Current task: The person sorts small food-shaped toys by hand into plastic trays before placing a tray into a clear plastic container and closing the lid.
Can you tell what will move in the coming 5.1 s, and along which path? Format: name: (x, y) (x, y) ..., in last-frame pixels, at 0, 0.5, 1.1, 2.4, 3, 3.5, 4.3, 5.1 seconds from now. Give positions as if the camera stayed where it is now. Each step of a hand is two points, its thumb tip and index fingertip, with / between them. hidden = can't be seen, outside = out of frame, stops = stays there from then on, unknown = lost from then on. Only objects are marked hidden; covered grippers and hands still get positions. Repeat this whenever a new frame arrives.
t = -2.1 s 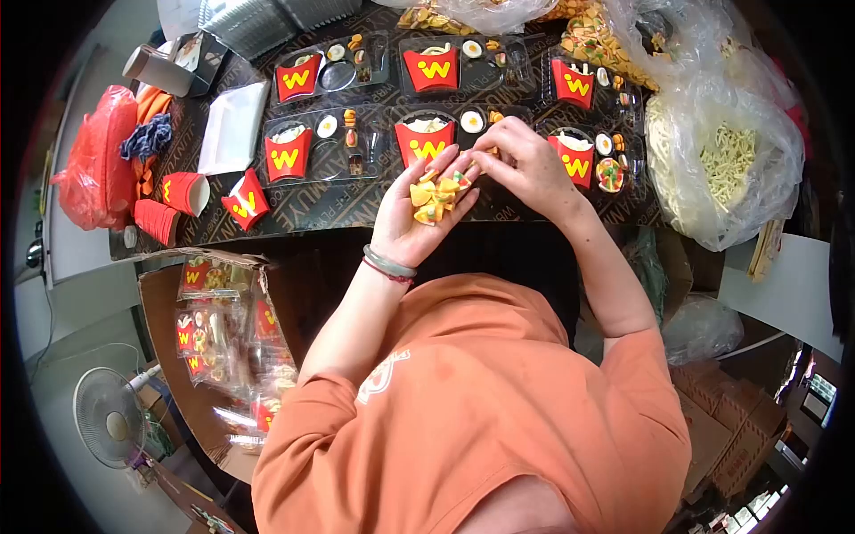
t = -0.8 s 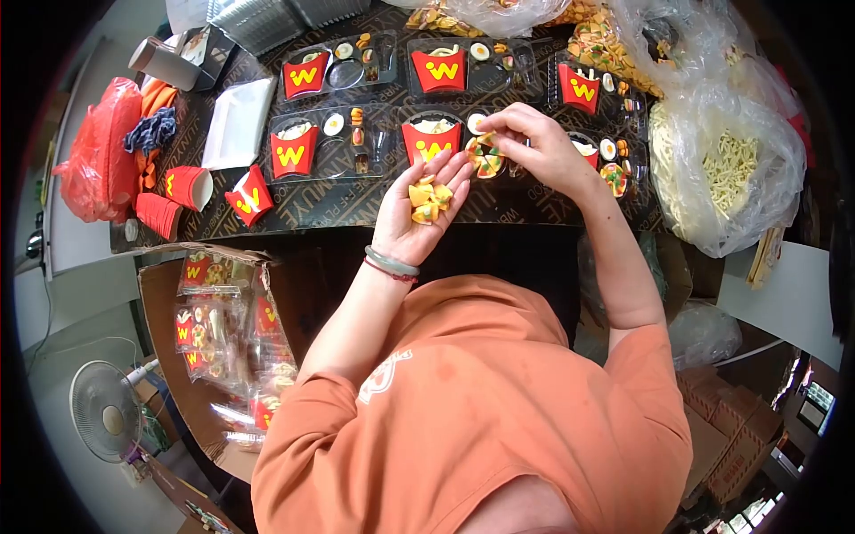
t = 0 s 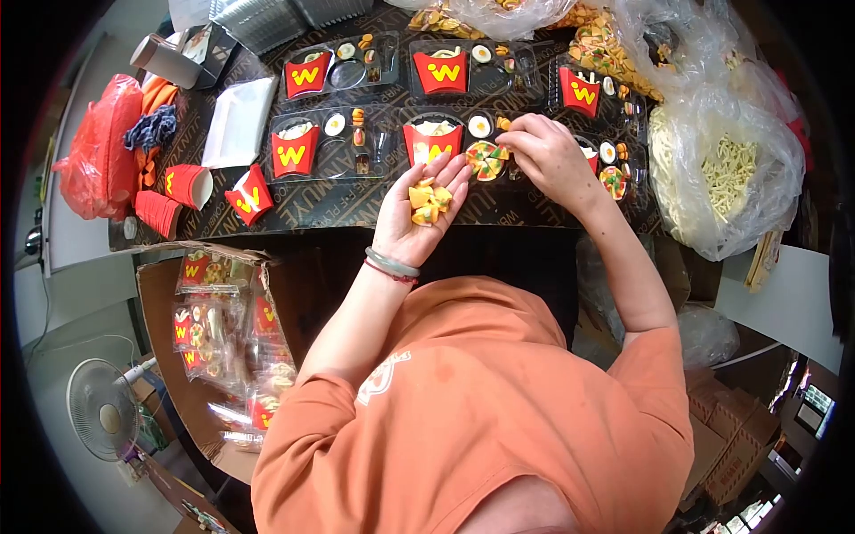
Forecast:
handful of toy pizza slices: (429, 203) (427, 201) (526, 162) (586, 106) (579, 112) (595, 126) (587, 123) (583, 124)
toy pizza slice: hidden hidden (557, 136) (611, 101) stops
left hand: (418, 166)/(449, 153) (417, 163)/(448, 150) (524, 126)/(546, 126) (588, 80)/(601, 84) (585, 85)/(594, 88) (602, 97)/(615, 110) (588, 93)/(608, 101) (581, 91)/(606, 101)
right hand: (512, 152)/(504, 143) (511, 179)/(496, 163) (573, 141)/(570, 125) (620, 101)/(623, 99) (626, 110)/(623, 106) (622, 112)/(622, 108) (621, 116)/(623, 115) (629, 99)/(634, 101)

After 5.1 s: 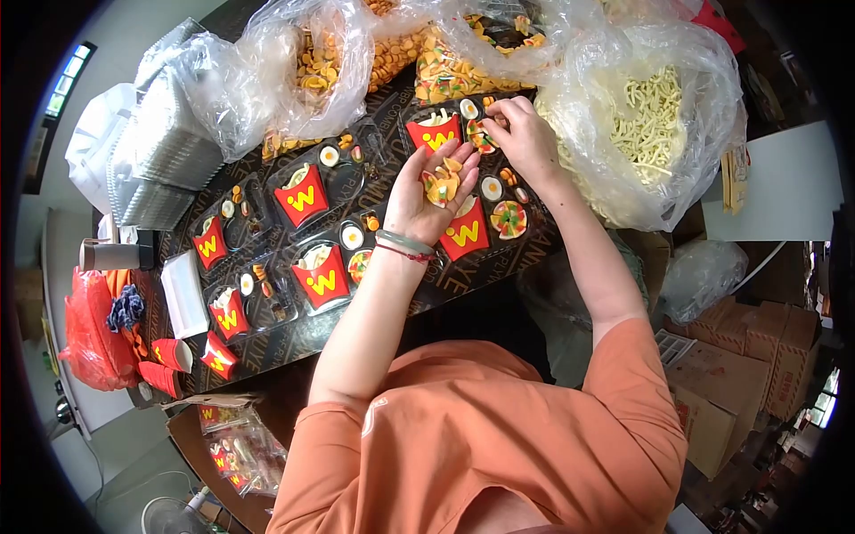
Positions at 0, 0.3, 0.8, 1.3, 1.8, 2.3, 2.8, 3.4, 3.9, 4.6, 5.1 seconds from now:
handful of toy pizza slices: (441, 183) (445, 185) (433, 188) (424, 191) (421, 195) (415, 201) (409, 207) (389, 231) (374, 249) (301, 272) (294, 250)
left hand: (423, 149)/(457, 141) (435, 148)/(461, 143) (426, 153)/(445, 142) (415, 156)/(434, 144) (412, 160)/(432, 147) unknown
right hand: (487, 118)/(495, 115) (467, 171)/(461, 159) (498, 123)/(501, 120) (499, 129)/(500, 123) (494, 136)/(482, 132) (511, 146)/(496, 138) (505, 152)/(489, 143) (510, 148)/(494, 137) (496, 143)/(475, 132) (307, 210)/(307, 200) (294, 240)/(292, 230)

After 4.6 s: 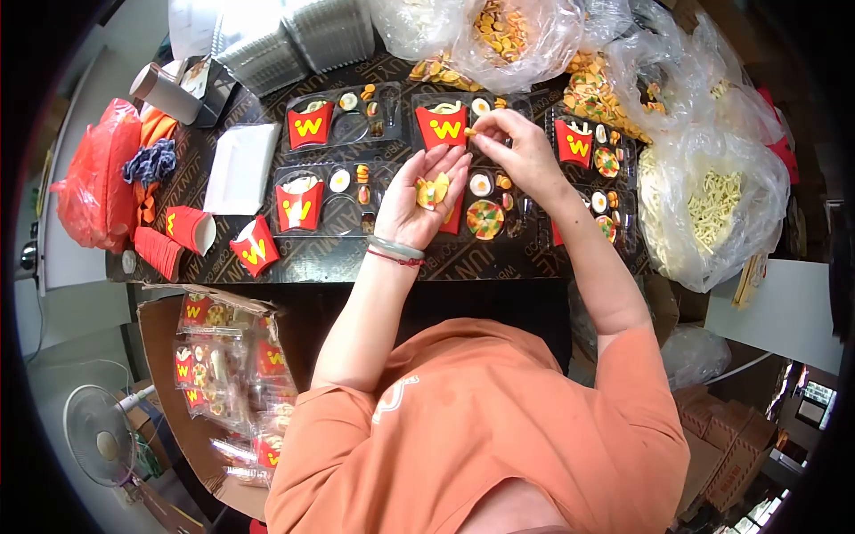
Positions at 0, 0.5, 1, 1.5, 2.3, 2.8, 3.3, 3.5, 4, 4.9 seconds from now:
handful of toy pizza slices: (432, 191) (435, 168) (438, 161) (438, 160) (445, 160) (438, 160) (451, 154) (439, 154) (442, 147) hidden
toy pizza slice: hidden (449, 157) (490, 138) (484, 142) stops
toy pizza slice: hidden hidden hidden hidden hidden hidden (456, 155) (479, 124) (486, 124) (497, 124)
left hand: (420, 151)/(446, 145) (415, 131)/(445, 124) (425, 129)/(444, 122) (418, 125)/(450, 116) (433, 119)/(463, 110) (423, 124)/(448, 114) (435, 118)/(467, 108) (433, 122)/(449, 119) (418, 123)/(449, 119) (465, 132)/(470, 123)
right hand: (479, 138)/(482, 130) (464, 156)/(461, 147) (500, 131)/(498, 130) (477, 152)/(466, 139) (460, 167)/(466, 154) (505, 121)/(502, 119) (468, 158)/(462, 146) (488, 123)/(479, 120) (489, 120)/(495, 116) (502, 112)/(496, 104)

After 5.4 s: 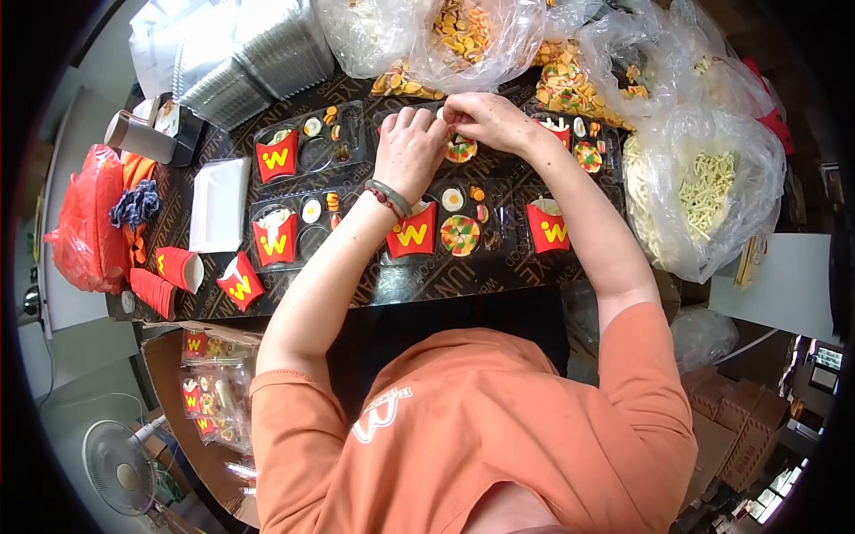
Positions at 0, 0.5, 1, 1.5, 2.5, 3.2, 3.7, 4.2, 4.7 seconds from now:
handful of toy pizza slices: hidden hidden hidden hidden (637, 67) (584, 119) (374, 238) (306, 283) (292, 305)
toy pizza slice: hidden hidden hidden hidden hidden hidden hidden (301, 244) (292, 262)
left hand: (443, 141)/(438, 142) (450, 156)/(442, 144) (467, 169)/(462, 136) (530, 166)/(534, 146) (613, 45)/(635, 47) (573, 89)/(598, 89) (347, 213)/(367, 201) (277, 271)/(291, 256) (266, 296)/(275, 278)
right hand: (453, 124)/(450, 117) (467, 136)/(457, 127) (581, 80)/(580, 69) (576, 72)/(580, 53) (641, 74)/(629, 58) (618, 125)/(615, 115) (368, 234)/(368, 220) (303, 242)/(304, 234) (292, 253)/(286, 249)

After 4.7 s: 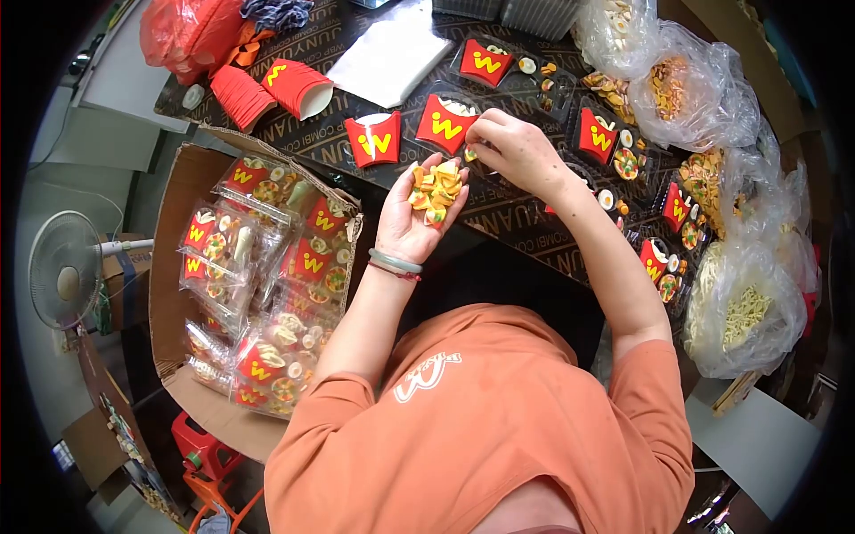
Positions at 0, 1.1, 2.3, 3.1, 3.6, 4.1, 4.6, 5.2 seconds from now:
handful of toy pizza slices: (436, 191) (442, 197) (445, 199) (441, 197) (449, 193) (444, 193) (449, 193) (456, 195)
toy pizza slice: hidden hidden hidden hidden (473, 190) (488, 140) hidden hidden
left hand: (412, 166)/(438, 155) (421, 169)/(447, 161) (427, 173)/(455, 164) (423, 173)/(449, 162) (429, 169)/(458, 157) (421, 170)/(451, 158) (429, 167)/(460, 156) (434, 167)/(466, 160)
right hand: (479, 146)/(476, 138) (476, 172)/(477, 161) (495, 157)/(499, 152) (510, 153)/(507, 149) (483, 190)/(475, 176) (494, 134)/(488, 129) (472, 157)/(480, 149) (482, 178)/(474, 169)

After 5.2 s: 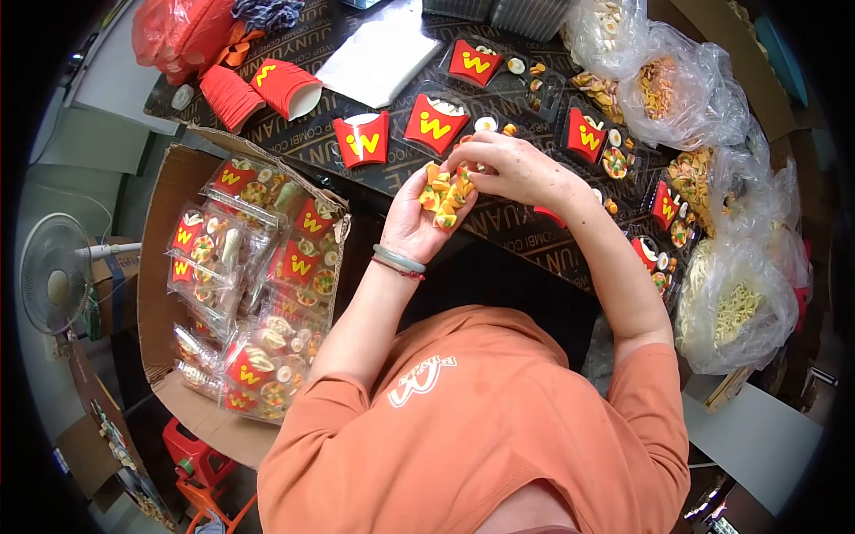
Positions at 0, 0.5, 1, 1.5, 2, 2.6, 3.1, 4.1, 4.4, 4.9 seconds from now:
handful of toy pizza slices: (445, 195) (420, 182) (441, 165) (454, 121) (518, 138) (587, 196) (502, 120) (471, 102) (465, 94) (480, 101)
toy pizza slice: hidden hidden (468, 161) (526, 90) (664, 328) hidden hidden hidden hidden hidden
toy pizza slice: hidden hidden hidden hidden hidden hidden (535, 127) (512, 65) (502, 84) hidden
left hand: (423, 167)/(455, 159) (396, 158)/(427, 142) (420, 141)/(451, 126) (432, 97)/(463, 84) (508, 111)/(537, 103) (585, 166)/(606, 167) (486, 91)/(509, 89) (454, 74)/(475, 70) (446, 69)/(470, 63) (465, 73)/(487, 67)
right hand: (471, 177)/(462, 168) (484, 142)/(487, 133) (483, 160)/(476, 145) (533, 89)/(525, 84) (674, 331)/(671, 327) (625, 315)/(620, 313) (538, 138)/(538, 124) (517, 72)/(516, 61) (509, 88)/(514, 83) (503, 85)/(502, 79)

